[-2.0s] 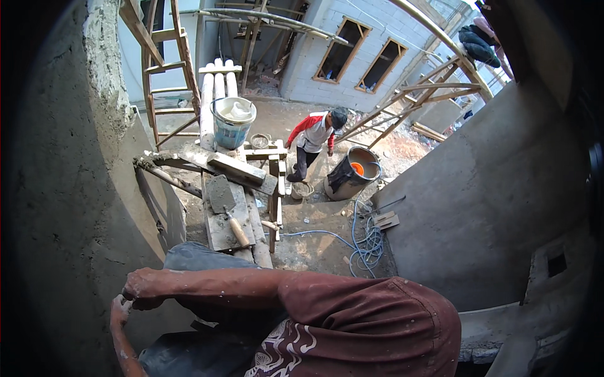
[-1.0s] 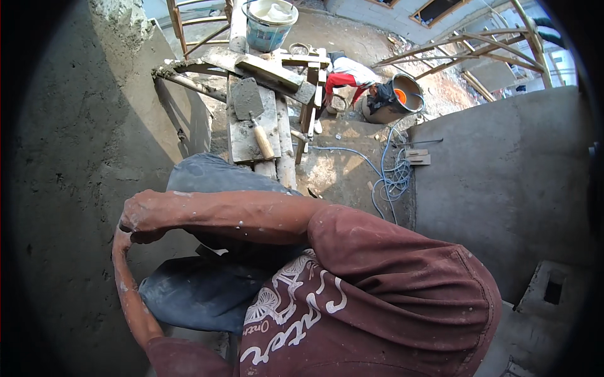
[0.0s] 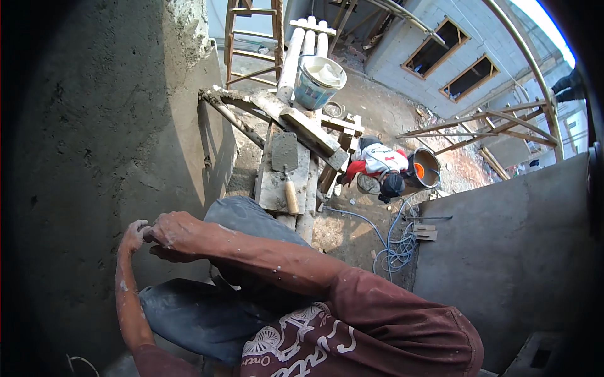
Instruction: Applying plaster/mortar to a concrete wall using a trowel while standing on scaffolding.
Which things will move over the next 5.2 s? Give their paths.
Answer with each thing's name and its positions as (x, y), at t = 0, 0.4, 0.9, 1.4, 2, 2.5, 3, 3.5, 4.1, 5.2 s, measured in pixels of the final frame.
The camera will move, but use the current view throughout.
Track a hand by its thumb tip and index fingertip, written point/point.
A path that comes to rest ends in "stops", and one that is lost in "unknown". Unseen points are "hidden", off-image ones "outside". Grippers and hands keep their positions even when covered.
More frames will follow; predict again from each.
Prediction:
steel trowel with wooden handle: (286, 170) (286, 170) (293, 151) (289, 142) stops
mortar bucket with wire handle: (368, 184) (368, 184) (368, 184) (368, 184) (355, 239) (337, 230) (327, 237) (205, 186) (192, 138) (290, 186)
left hand: (150, 229)/(149, 219) (150, 224)/(148, 219) (152, 228)/(150, 224) (150, 225)/(148, 223) (144, 226)/(141, 220) (162, 248)/(162, 242) (166, 338)/(165, 330) outside/(200, 375) (235, 263)/(225, 249) (229, 172)/(237, 167)
right hand: (156, 245)/(153, 232) (284, 165)/(291, 160) (295, 164)/(304, 161) (381, 230)/(391, 227) (392, 252)/(396, 258) (383, 257)/(386, 266) (412, 252)/(411, 264) (390, 197)/(386, 210) (295, 152)/(298, 158) (321, 157)/(320, 157)

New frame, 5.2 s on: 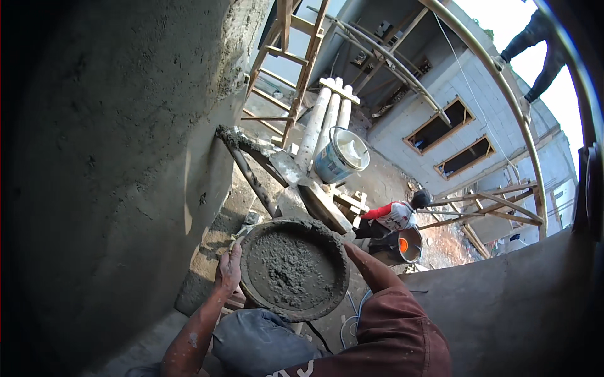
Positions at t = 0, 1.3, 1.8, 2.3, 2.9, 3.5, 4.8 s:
steel trowel with wooden handle: (293, 205) (287, 267) (287, 268) (287, 268) (295, 301) (315, 273) (301, 274)
mortar bucket with wire handle: (293, 269) (275, 285) stops
left hand: (233, 243)/(238, 236) (114, 250)/(111, 237) (133, 253)/(129, 236) (114, 268)/(112, 253) (107, 261)/(108, 247) (116, 260)/(115, 246) (95, 271)/(90, 256)
right hand: (315, 235)/(313, 233) (310, 271)/(306, 266) (308, 264)/(307, 255) (309, 277)/(307, 274) (307, 300)/(316, 308) (338, 297)/(339, 282) (340, 291)/(339, 281)

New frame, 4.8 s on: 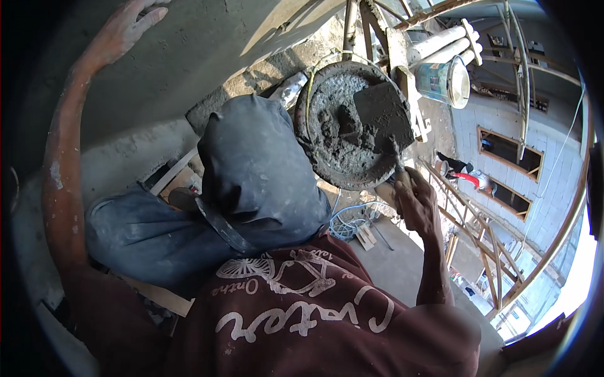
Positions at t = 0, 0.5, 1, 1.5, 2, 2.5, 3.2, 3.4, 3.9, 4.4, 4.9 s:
steel trowel with wooden handle: (389, 137) (371, 168) (376, 156) (546, 80) hidden hidden (431, 193) (382, 167) (352, 163) (414, 130) hidden
left hand: (164, 7)/outside (157, 22)/(162, 8) (151, 22)/(157, 7) (143, 48)/(149, 25) (63, 77)/(66, 58) unknown
right hand: (398, 183)/(399, 174) (386, 192)/(384, 201) (372, 181)/(369, 176) (508, 98)/(495, 69) unknown

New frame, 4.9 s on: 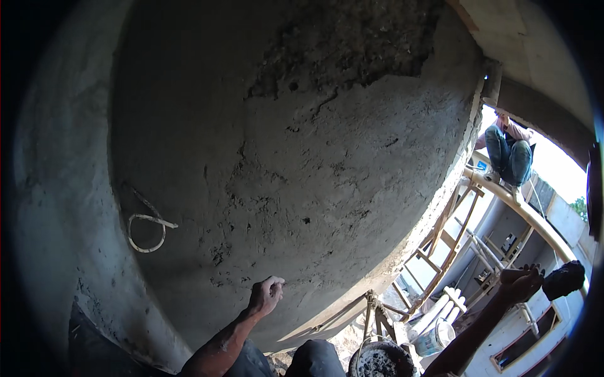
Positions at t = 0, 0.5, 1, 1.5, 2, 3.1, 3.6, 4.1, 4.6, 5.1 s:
steel trowel with wooden handle: (554, 281) (537, 111) (370, 302) outside outside (571, 212) (307, 176) (394, 123) (347, 114) (470, 173)
left hand: (279, 282)/(282, 280) (275, 282)/(277, 279) (257, 295)/(262, 290) (276, 289)/(282, 285) (293, 285)/(295, 284) (282, 286)/(284, 285) (282, 302)/(286, 296) (277, 292)/(279, 290) (267, 286)/(267, 284) (258, 288)/(258, 287)
right hand: (532, 268)/(534, 268) (484, 128)/(491, 133) (362, 329)/(365, 328) outside outside (539, 186)/(545, 188) (299, 207)/(302, 198) (383, 131)/(383, 138) (335, 111)/(331, 119) (463, 163)/(454, 160)

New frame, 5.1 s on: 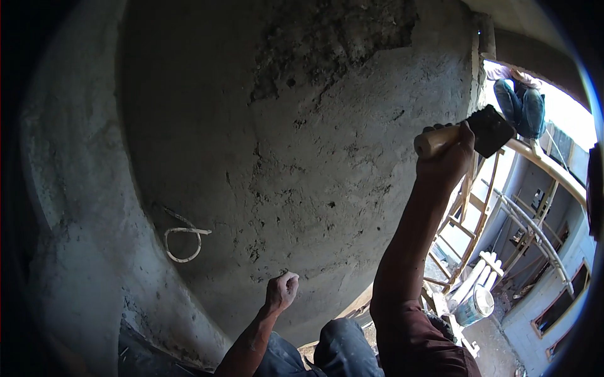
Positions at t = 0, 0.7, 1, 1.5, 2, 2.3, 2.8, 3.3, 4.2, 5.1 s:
steel trowel with wooden handle: (474, 134) (411, 78) (382, 97) (317, 53) (280, 60) (322, 55) (378, 83) (395, 211) (430, 356) (576, 170)
left hand: (296, 276)/(296, 275) (297, 275)/(296, 274) (299, 276)/(298, 277) (310, 275)/(310, 275) (329, 274)/(328, 273) (324, 277)/(324, 276) (320, 277)/(319, 276) (323, 285)/(322, 284) (330, 281)/(328, 282) (314, 282)/(313, 283)
right hand: (466, 125)/(456, 123) (389, 90)/(385, 89) (377, 102)/(372, 112) (312, 59)/(308, 70) (280, 71)/(283, 84) (321, 66)/(324, 77) (371, 88)/(368, 100) (404, 221)/(411, 233) (430, 363)/(429, 371) (539, 128)/(550, 137)

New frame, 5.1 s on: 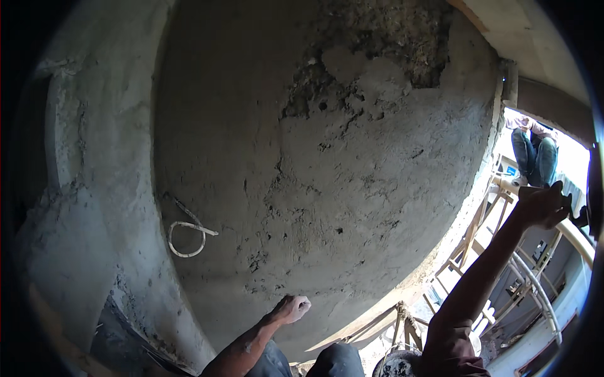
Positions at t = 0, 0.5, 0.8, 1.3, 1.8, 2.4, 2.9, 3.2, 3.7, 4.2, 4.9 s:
steel trowel with wooden handle: (576, 215) (277, 122) (338, 127) (312, 55) (352, 71) (340, 116) (362, 118) (346, 130) (390, 145) (335, 87) (398, 95)
left hand: (306, 304)/(304, 305) (300, 300)/(299, 300) (293, 298)/(293, 298) (310, 302)/(309, 302) (305, 305)/(302, 307) (315, 312)/(313, 312) (309, 308)/(306, 308) (305, 310)/(302, 311) (296, 308)/(293, 311) (296, 309)/(293, 312) (287, 304)/(286, 307)
right hand: (544, 175)/(553, 183) (307, 156)/(308, 151) (334, 146)/(328, 151) (310, 63)/(307, 72) (352, 76)/(351, 89) (346, 125)/(349, 139) (368, 129)/(367, 142) (354, 140)/(356, 149) (391, 152)/(387, 163) (344, 101)/(345, 115) (400, 103)/(399, 115)

